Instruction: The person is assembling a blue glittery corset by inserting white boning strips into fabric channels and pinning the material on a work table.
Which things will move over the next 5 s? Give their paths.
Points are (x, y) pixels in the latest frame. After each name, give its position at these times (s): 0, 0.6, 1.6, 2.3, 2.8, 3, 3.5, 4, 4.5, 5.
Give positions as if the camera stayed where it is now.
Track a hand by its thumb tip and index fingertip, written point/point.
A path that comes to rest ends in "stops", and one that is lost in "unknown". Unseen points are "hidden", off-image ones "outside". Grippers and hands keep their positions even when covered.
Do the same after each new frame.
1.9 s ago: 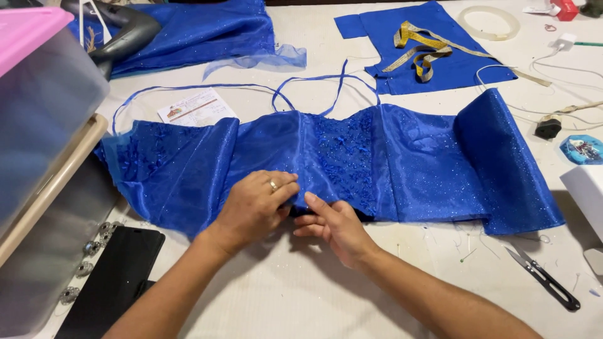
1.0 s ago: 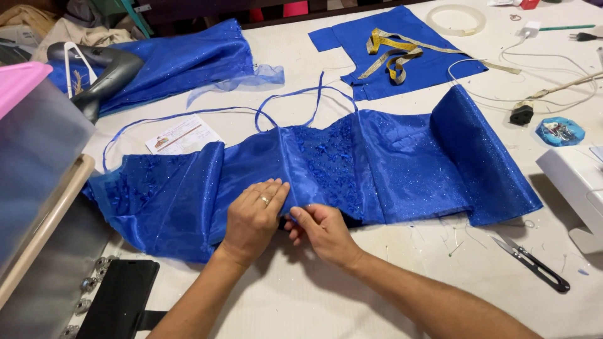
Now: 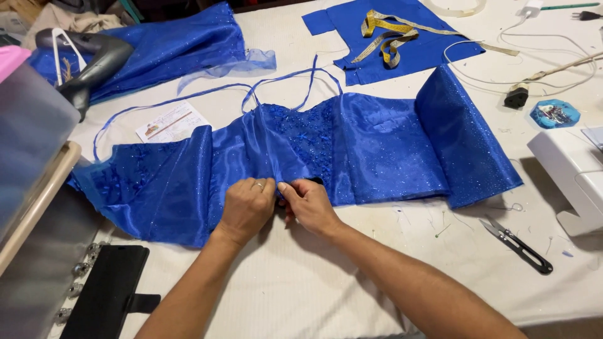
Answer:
blue glittery corset: (297, 153) (296, 156) (299, 156) (298, 176) (299, 184) (305, 199) (303, 198) (299, 194) (298, 191) (291, 181)
left hand: (266, 186)/(267, 190) (276, 176)/(278, 168) (279, 178)/(282, 175) (188, 165)/(178, 158) (156, 166)/(156, 159) (177, 130)/(175, 122) (230, 111)/(223, 130) (227, 130)/(223, 125) (233, 129)/(234, 121) (211, 111)/(214, 103)
right hand: (278, 184)/(278, 201) (277, 180)/(275, 198) (285, 185)/(285, 204) (459, 105)/(466, 105) (485, 115)/(496, 108) (447, 73)/(450, 60) (284, 130)/(285, 129) (283, 121)/(282, 124) (339, 68)/(342, 69) (372, 84)/(374, 86)

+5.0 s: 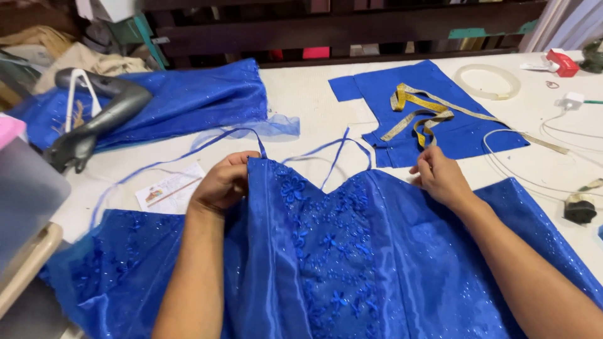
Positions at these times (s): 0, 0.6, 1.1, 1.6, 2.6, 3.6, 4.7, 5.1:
blue glittery corset: (328, 259) (304, 264) (315, 265) (315, 274) (309, 270) (310, 241) (321, 70) (332, 212)
left hand: (254, 178)/(259, 170) (251, 185)/(255, 187) (257, 188)/(251, 190) (255, 184)/(249, 191) (230, 197)/(224, 196) (177, 205)/(189, 162) outside (244, 113)/(218, 120)
right hand: (415, 162)/(416, 162) (388, 130)/(379, 118) (281, 188)/(279, 187) (381, 106)/(380, 108) (337, 183)/(346, 198) (458, 185)/(439, 174) outside (416, 120)/(436, 127)

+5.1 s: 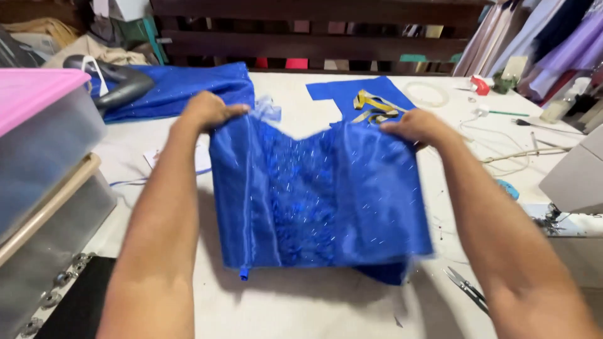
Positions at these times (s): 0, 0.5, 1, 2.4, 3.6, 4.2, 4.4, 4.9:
blue glittery corset: (316, 198) (309, 227) (324, 220) (334, 213) (330, 208) (333, 212) stops
left hand: (247, 110)/(221, 115) (209, 181)/(214, 201) (271, 196)/(248, 192) (361, 254)/(326, 213) (301, 192)/(300, 180) (323, 241)/(306, 206) (325, 251)/(307, 212) (322, 294)/(304, 230)
right hand: (384, 125)/(400, 133) (403, 197)/(416, 205) (375, 209)/(383, 210) (370, 203)/(380, 200) (297, 159)/(319, 161) (311, 149)/(327, 166) (312, 148)/(325, 166) (311, 147)/(325, 161)

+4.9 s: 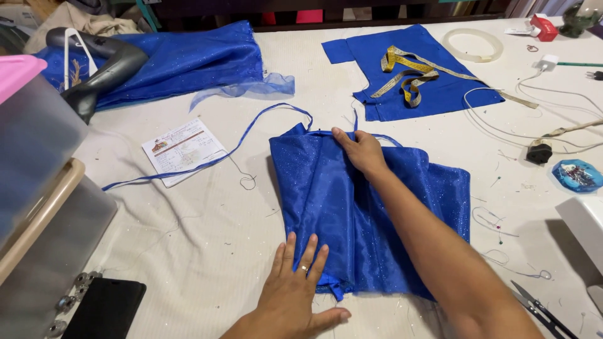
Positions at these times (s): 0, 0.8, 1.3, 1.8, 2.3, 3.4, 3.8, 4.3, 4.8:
blue glittery corset: (363, 215) (366, 212) (366, 205) (368, 206) (370, 209) (386, 220) (382, 222) (381, 219) (379, 212)
left hand: (350, 312)/(326, 245) (381, 336)/(359, 258) (382, 335)/(361, 260) (381, 331)/(365, 263) (341, 205)/(312, 195) (375, 247)/(351, 209) (374, 245)/(355, 213) (370, 228)/(351, 217) (366, 225)/(347, 219)
right hand: (330, 131)/(348, 147) (357, 162)/(344, 162) (362, 157)/(343, 164) (365, 153)/(344, 162) (367, 150)/(346, 163) (372, 150)/(373, 147) (368, 152)/(370, 151) (373, 216)/(376, 186) (380, 276)/(372, 253)

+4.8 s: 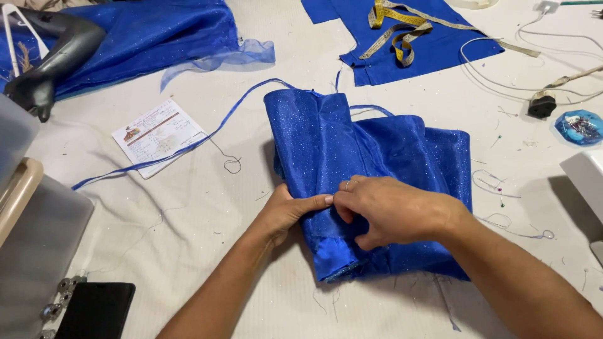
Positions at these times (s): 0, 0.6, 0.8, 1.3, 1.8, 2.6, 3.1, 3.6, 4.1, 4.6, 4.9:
left hand: (344, 193)/(326, 188) (343, 195)/(325, 189) (343, 196)/(325, 189) (343, 196)/(325, 188) (344, 205)/(329, 192) (347, 210)/(334, 196) (340, 230)/(332, 206) (339, 232)/(338, 202) (340, 222)/(334, 198) (341, 217)/(333, 196) (341, 216)/(332, 196)
right hand: (363, 245)/(353, 222) (347, 229)/(355, 228) (349, 224)/(355, 224) (349, 219)/(342, 230) (359, 235)/(345, 231) (344, 217)/(347, 213) (350, 211)/(343, 221) (354, 229)/(341, 217) (352, 217)/(348, 215) (351, 240)/(348, 225) (348, 232)/(350, 231)

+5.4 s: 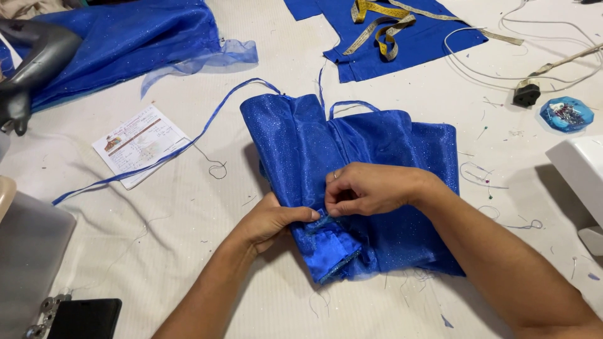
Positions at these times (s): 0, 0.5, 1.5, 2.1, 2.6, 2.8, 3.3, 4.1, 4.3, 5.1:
blue glittery corset: (346, 179) (347, 178) (344, 183) (349, 182) (351, 183) (346, 178) (330, 184) (311, 174) stops
left hand: (326, 214)/(317, 195) (325, 211)/(318, 195) (317, 210)/(309, 195) (294, 221)/(299, 194) (266, 164)/(273, 161) (262, 160)/(268, 161) (223, 150)/(228, 147) (183, 149)/(184, 150) (164, 157)/(167, 157) (187, 181)/(149, 183)
right hand: (326, 214)/(341, 216) (324, 209)/(342, 211) (343, 239)/(340, 228) (336, 235)/(343, 232) (318, 237)/(340, 219) (319, 237)/(336, 217) (365, 162)/(381, 146) (418, 102)/(422, 98) (435, 104)/(451, 93) (411, 145)/(434, 154)

